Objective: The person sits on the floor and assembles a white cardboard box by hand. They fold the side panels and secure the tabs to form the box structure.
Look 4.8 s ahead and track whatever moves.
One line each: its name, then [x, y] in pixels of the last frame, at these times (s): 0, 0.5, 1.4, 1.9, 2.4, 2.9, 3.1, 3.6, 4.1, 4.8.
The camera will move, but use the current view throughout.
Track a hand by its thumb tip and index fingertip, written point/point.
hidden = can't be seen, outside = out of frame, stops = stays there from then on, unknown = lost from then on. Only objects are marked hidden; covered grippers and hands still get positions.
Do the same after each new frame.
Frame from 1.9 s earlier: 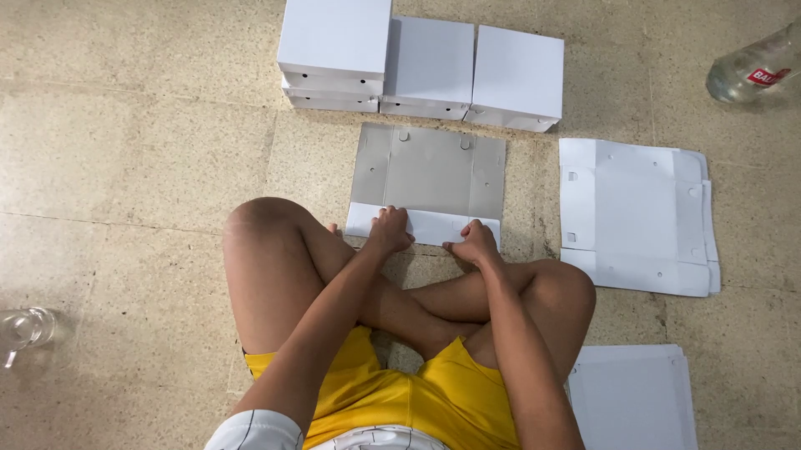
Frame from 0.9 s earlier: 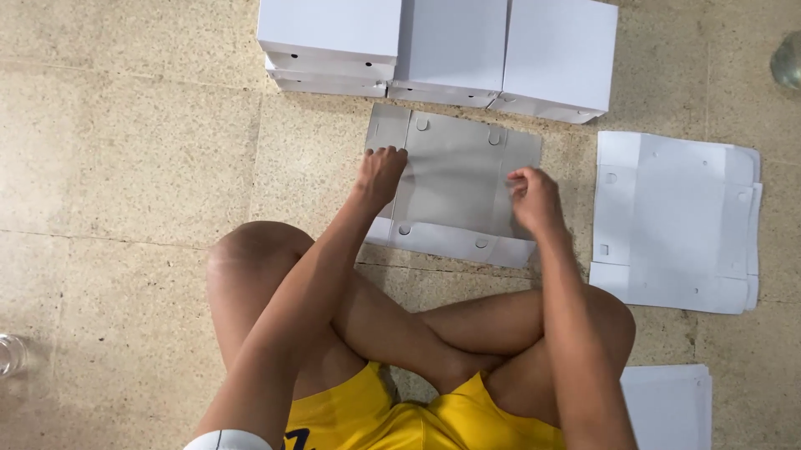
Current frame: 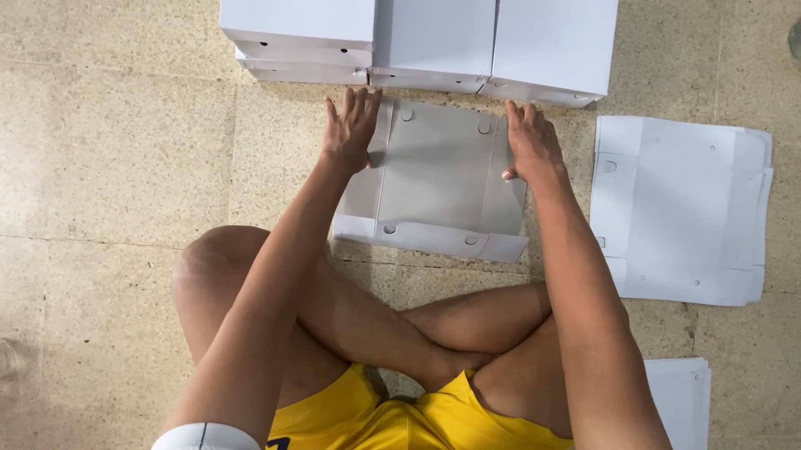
white cardboard box blank with gray interior: [436, 177] [438, 179] [435, 179] [432, 184] [434, 202] [431, 195] stops
left hand: [365, 165]/[376, 91] [366, 163]/[373, 140] [371, 153]/[382, 113] [358, 139]/[390, 80] [377, 158]/[397, 150] [386, 179]/[397, 159] [387, 176]/[397, 157] [410, 174]/[414, 143] stops
right hand: [506, 175]/[513, 105] [495, 194]/[500, 170] [494, 178]/[484, 110] [502, 167]/[480, 109] [499, 193]/[466, 159] [467, 184]/[449, 150] [459, 186]/[449, 152] [441, 178]/[449, 151] [441, 179]/[447, 153] [438, 179]/[449, 159]

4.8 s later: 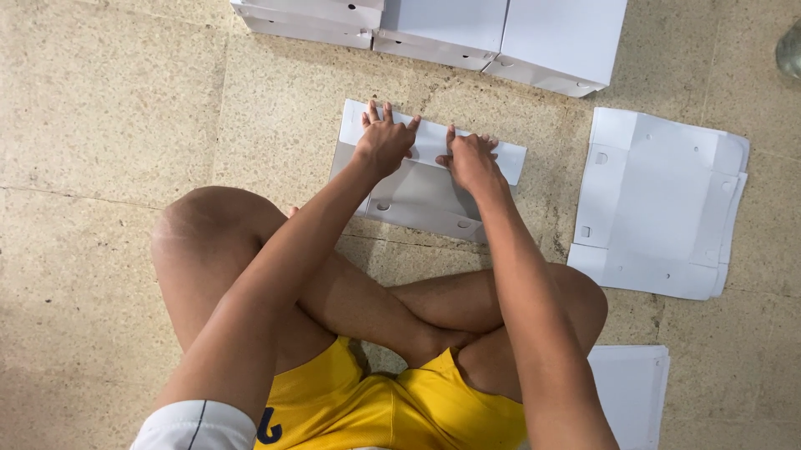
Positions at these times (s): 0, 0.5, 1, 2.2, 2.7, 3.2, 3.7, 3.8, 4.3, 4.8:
white cardboard box blank with gray interior: [428, 176] [431, 184] [430, 193] [429, 174] [436, 184] [439, 179] [443, 174] [442, 173] [427, 183] [433, 166]
left hand: [408, 157]/[416, 117] [351, 159]/[347, 113] [359, 181]/[355, 133] [359, 159]/[336, 146] [381, 212]/[372, 156] [378, 220]/[383, 209] [381, 218]/[388, 210] [378, 218]/[386, 209] [376, 234]/[380, 235] [404, 223]/[413, 220]
right hand: [438, 158]/[450, 139] [558, 184]/[565, 173] [512, 229]/[525, 204] [518, 203]/[518, 197] [483, 230]/[496, 201] [464, 244]/[456, 229] [459, 238]/[453, 229] [459, 237]/[454, 229] [456, 242]/[450, 237] [479, 247]/[517, 230]

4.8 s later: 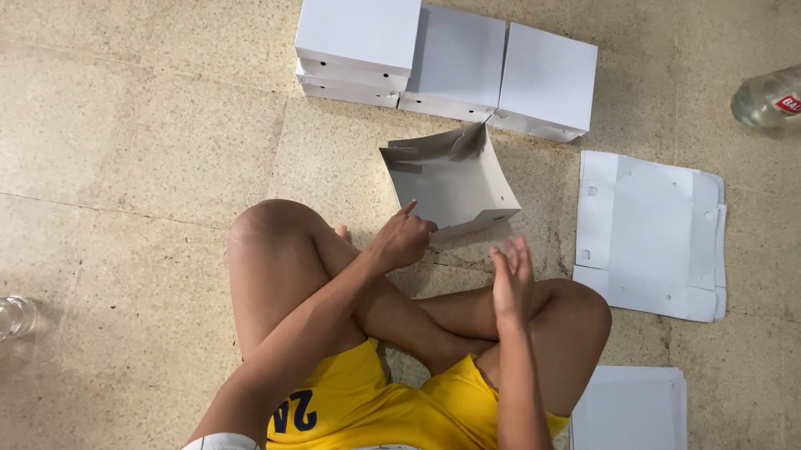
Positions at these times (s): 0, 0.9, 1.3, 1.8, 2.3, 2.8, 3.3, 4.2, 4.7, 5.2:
white cardboard box blank with gray interior: [448, 188] [442, 170] [439, 169] [436, 169] [431, 168] [424, 167] stops
left hand: [424, 237]/[431, 236] [446, 251]/[447, 240] [441, 246]/[446, 242] [440, 243]/[439, 243] [437, 230]/[436, 234] [435, 228]/[437, 232] [429, 231]/[433, 231] [434, 231]/[436, 231] stops
right hand: [491, 248]/[522, 238] [451, 226]/[454, 223] [453, 230]/[452, 226] [449, 231]/[439, 238] [451, 238]/[440, 240] [448, 237]/[438, 244] [438, 241]/[441, 241] [439, 244]/[440, 240] [438, 245]/[434, 238] [437, 248]/[433, 238]

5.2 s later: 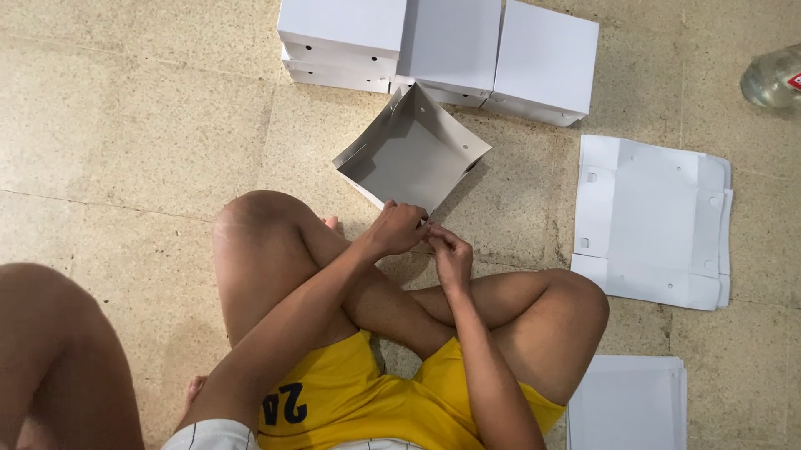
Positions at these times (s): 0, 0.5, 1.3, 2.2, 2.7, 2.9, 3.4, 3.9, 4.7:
white cardboard box blank with gray interior: [412, 155] [420, 169] [417, 184] [398, 187] [395, 184] stops
left hand: [431, 222]/[427, 223] [420, 239]/[415, 240] [404, 243]/[403, 237] [434, 241]/[442, 228] [436, 240]/[444, 224] [438, 240]/[445, 225] [443, 228]/[448, 224] stops
right hand: [429, 239]/[425, 229] [440, 234]/[441, 224] [467, 234]/[476, 215] [461, 228]/[465, 216] [449, 217]/[455, 214] [450, 217]/[455, 214] [452, 216]/[453, 220] [453, 221]/[453, 221] [452, 223]/[452, 224]

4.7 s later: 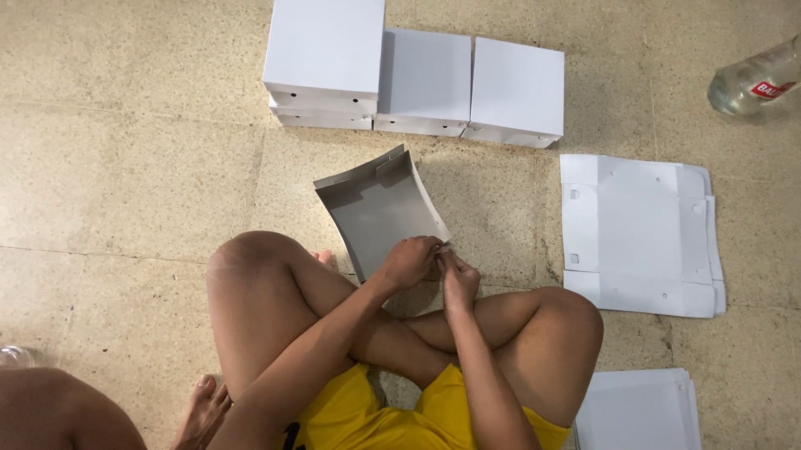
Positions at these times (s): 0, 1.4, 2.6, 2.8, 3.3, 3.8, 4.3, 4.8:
white cardboard box blank with gray interior: [379, 212] [381, 217] [378, 217] [390, 218] [430, 210] [413, 210] [394, 203] [391, 200]
left hand: [433, 248]/[439, 248] [435, 253]/[444, 248] [435, 267]/[443, 244] [433, 270]/[441, 252] [402, 257]/[404, 256] [408, 262]/[410, 251] [433, 262]/[425, 258] [430, 259]/[425, 260]
right hand: [441, 248]/[442, 248] [444, 255]/[443, 255] [450, 258]/[440, 247] [462, 259]/[448, 256] [452, 257]/[467, 246] [462, 258]/[485, 249] [447, 258]/[437, 249] [440, 249]/[433, 255]

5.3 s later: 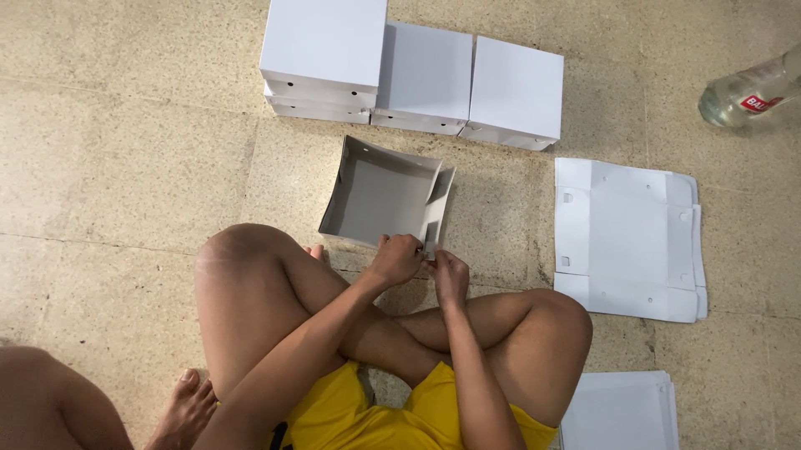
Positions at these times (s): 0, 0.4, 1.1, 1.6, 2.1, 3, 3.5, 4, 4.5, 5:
white cardboard box blank with gray interior: [387, 198] [388, 199] [386, 198] [383, 199] [382, 198] [383, 196] [384, 197] [382, 200] [396, 213] [394, 211]
left hand: [423, 251]/[419, 251] [422, 246]/[420, 252] [417, 247]/[417, 249] [420, 243]/[419, 242] [423, 244]/[419, 245] [426, 253]/[420, 244] [427, 254]/[420, 244] [420, 258]/[414, 255] [397, 271]/[394, 273] [420, 265]/[430, 252]
right hand: [437, 248]/[432, 249] [437, 246]/[438, 247] [434, 249]/[433, 247] [430, 254]/[425, 254] [427, 259]/[423, 255] [419, 258]/[419, 256] [419, 262]/[419, 258] [419, 261]/[421, 254] [448, 257]/[480, 237] [449, 249]/[453, 240]

